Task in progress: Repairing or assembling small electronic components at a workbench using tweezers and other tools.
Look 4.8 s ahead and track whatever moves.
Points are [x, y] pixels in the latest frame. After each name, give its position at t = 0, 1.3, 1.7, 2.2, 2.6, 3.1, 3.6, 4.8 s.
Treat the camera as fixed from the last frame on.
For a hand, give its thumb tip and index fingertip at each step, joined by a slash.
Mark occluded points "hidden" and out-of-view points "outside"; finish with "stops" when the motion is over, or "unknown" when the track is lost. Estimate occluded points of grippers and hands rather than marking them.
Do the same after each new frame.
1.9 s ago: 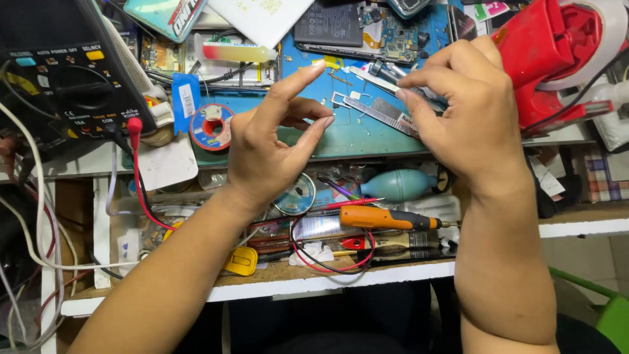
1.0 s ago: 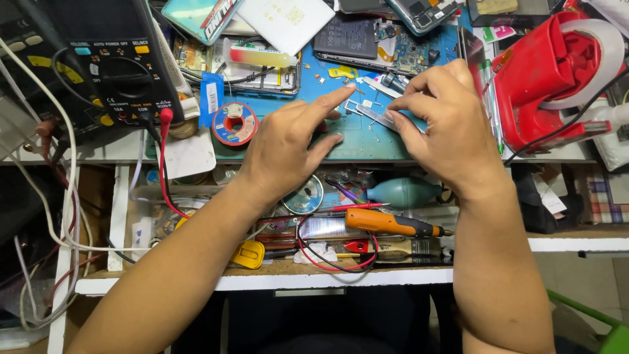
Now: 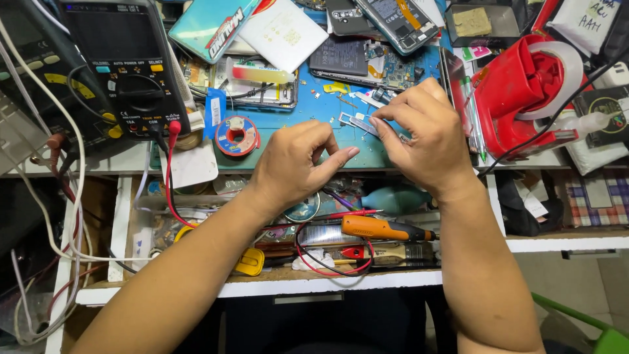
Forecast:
dark blue RELIFE syringe tube: hidden hidden hidden [320, 117] [321, 118] [318, 119] [322, 119] [313, 98]
small black syringe cap: hidden hidden hidden [328, 101] [347, 114] [350, 116] [351, 114] [384, 106]
left hand: [354, 152]/[327, 158] [335, 130]/[314, 148] [333, 127]/[316, 142] [332, 125]/[334, 109] [321, 114]/[332, 88] [325, 117]/[321, 117] [328, 119]/[319, 116] [322, 103]/[318, 85]
right hand: [373, 115]/[377, 118] outside [325, 25]/outside [326, 142]/[333, 114] [354, 119]/[374, 125] [357, 111]/[360, 120] [358, 109]/[358, 110] [387, 112]/[383, 101]

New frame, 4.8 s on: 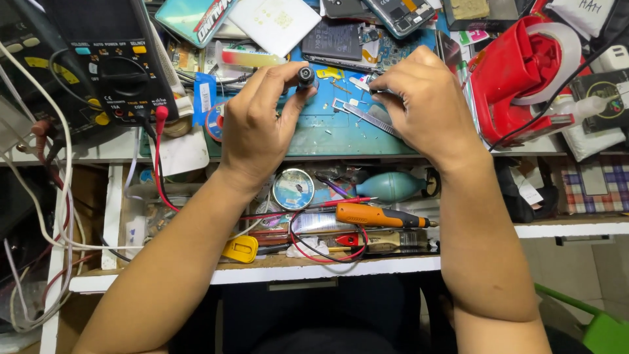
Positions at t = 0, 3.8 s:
dark blue RELIFE syringe tube: [300, 82] [308, 64]
left hand: [309, 87]/[304, 67] [66, 284]/outside
right hand: [378, 97]/[374, 86] [446, 72]/[427, 61]

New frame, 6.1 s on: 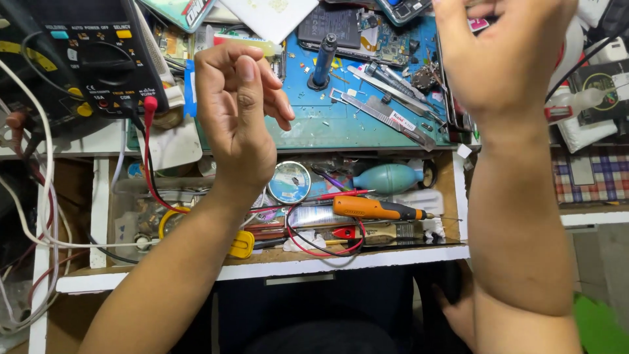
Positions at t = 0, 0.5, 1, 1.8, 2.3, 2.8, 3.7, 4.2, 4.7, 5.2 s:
dark blue RELIFE syringe tube: [323, 62] [323, 62] [323, 62] [323, 62] [323, 62] [323, 62] [334, 59] [312, 68] [290, 59] [296, 90]
curved metal tweezers: [388, 88] [388, 88] [388, 88] [388, 88] [388, 88] [397, 82] [513, 48] [471, 83] [437, 81] [368, 114]
left hand: [246, 69]/[257, 62] [247, 38]/[243, 31] [274, 81]/[262, 73] [252, 58]/[243, 46] [273, 68]/[259, 52] [303, 86]/[293, 64] [343, 69]/[325, 25] [323, 70]/[323, 49] [316, 69]/[286, 20] [330, 87]/[327, 73]
right hand: outside/[469, 30] [452, 46]/[447, 42] [347, 284]/[329, 264] [404, 92]/[407, 82] [415, 109]/[418, 100] [429, 100]/[417, 87] [481, 43]/[449, 33] [434, 82]/[442, 55] [426, 70]/[418, 51] [331, 115]/[345, 78]

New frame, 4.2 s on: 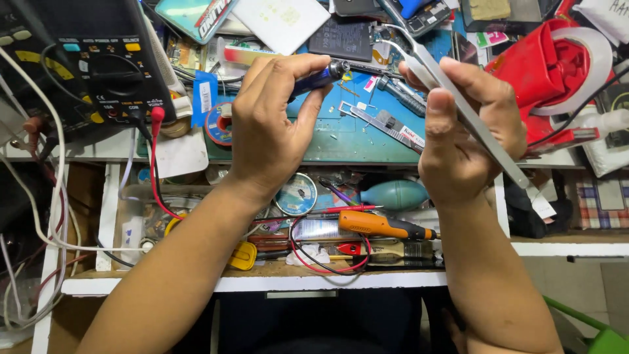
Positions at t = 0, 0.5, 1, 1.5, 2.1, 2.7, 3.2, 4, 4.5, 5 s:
dark blue RELIFE syringe tube: [313, 81] [290, 71] [299, 102] [256, 69] [281, 82] [315, 103] [341, 141] [334, 131] stops
curved metal tweezers: [462, 108] [426, 102] [367, 131] [294, 105] [319, 116] [332, 149] [359, 175] [350, 172] [343, 170] [345, 174]
crumpled white tissue: [442, 248] [442, 248] [442, 248] [442, 248] [442, 248] [442, 183] [389, 171] [381, 161] stops
clear needle-tip squeeze bottle: [602, 123] [602, 123] [602, 123] [602, 123] [602, 123] [602, 123] [602, 123] [546, 179] [478, 202] [480, 206]
left hand: [324, 83]/[323, 62] [317, 82]/[287, 32] [332, 99]/[330, 86] [282, 58]/[305, 51] [306, 68]/[322, 67] [350, 103]/[356, 95] [382, 167]/[381, 134] [377, 155]/[368, 124] stops
right hand: [436, 99]/[447, 70] [430, 85]/[422, 66] [330, 129]/[345, 92] [524, 102]/[533, 85] [427, 203]/[437, 194] [454, 189]/[461, 185] [464, 164]/[468, 154] [519, 188]/[600, 143] [479, 215]/[487, 187] [484, 217]/[491, 192]

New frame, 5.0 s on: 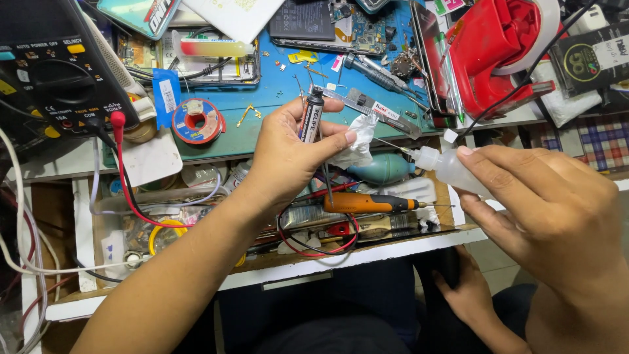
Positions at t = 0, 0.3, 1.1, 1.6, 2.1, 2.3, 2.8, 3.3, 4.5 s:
dark blue RELIFE syringe tube: [311, 118] [308, 117] [306, 115] [287, 87] [304, 112] [303, 115] [307, 112] [312, 116] [301, 109]
curved metal tweezers: [322, 155] [324, 160] [324, 157] [319, 135] [325, 142] [322, 149] [326, 136] [321, 160] [319, 138]
crumpled white tissue: [357, 142] [356, 140] [357, 139] [387, 78] [367, 110] [361, 108] [440, 72] [373, 116] [366, 118]
clear needle-tip squeeze bottle: [457, 170] [564, 130] [570, 85] stops
left hand: [354, 136]/[343, 107] [352, 133]/[339, 107] [352, 134]/[341, 105] [317, 91]/[319, 56] [352, 121]/[350, 104] [350, 123]/[344, 108] [347, 119]/[340, 115] [351, 131]/[348, 128] [347, 115]/[335, 114]
right hand: [462, 181]/[465, 155] [549, 149]/[592, 113] [405, 150]/[425, 110] [396, 53]/[393, 34] [367, 87]/[372, 67] [361, 82]/[360, 78] [458, 48]/[454, 55] [374, 91]/[363, 85] [361, 89]/[360, 88]

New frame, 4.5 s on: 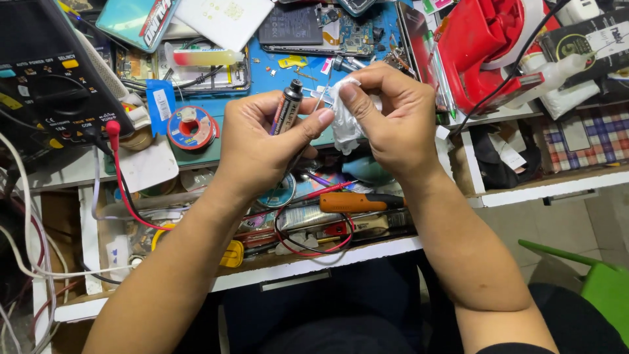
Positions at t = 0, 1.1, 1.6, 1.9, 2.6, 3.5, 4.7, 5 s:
dark blue RELIFE syringe tube: [285, 110] [262, 98] [250, 72] [250, 73] [252, 74] [270, 58] outside outside
curved metal tweezers: [305, 138] [313, 127] [355, 76] [342, 80] [340, 84] [351, 70] [410, 38] [408, 36]
crumpled white tissue: [347, 116] hidden [398, 185] stops
left hand: [330, 114]/[319, 113] [303, 99]/[289, 63] [269, 67]/[256, 55] [266, 68]/[255, 58] [267, 67]/[256, 58] [269, 67]/[273, 39] outside outside
right hand: [343, 88]/[342, 87] [313, 118]/[323, 61] [369, 85]/[366, 71] [368, 82]/[359, 77] [369, 84]/[356, 80] [371, 80]/[362, 69] [414, 52]/[423, 35] [413, 53]/[422, 36]

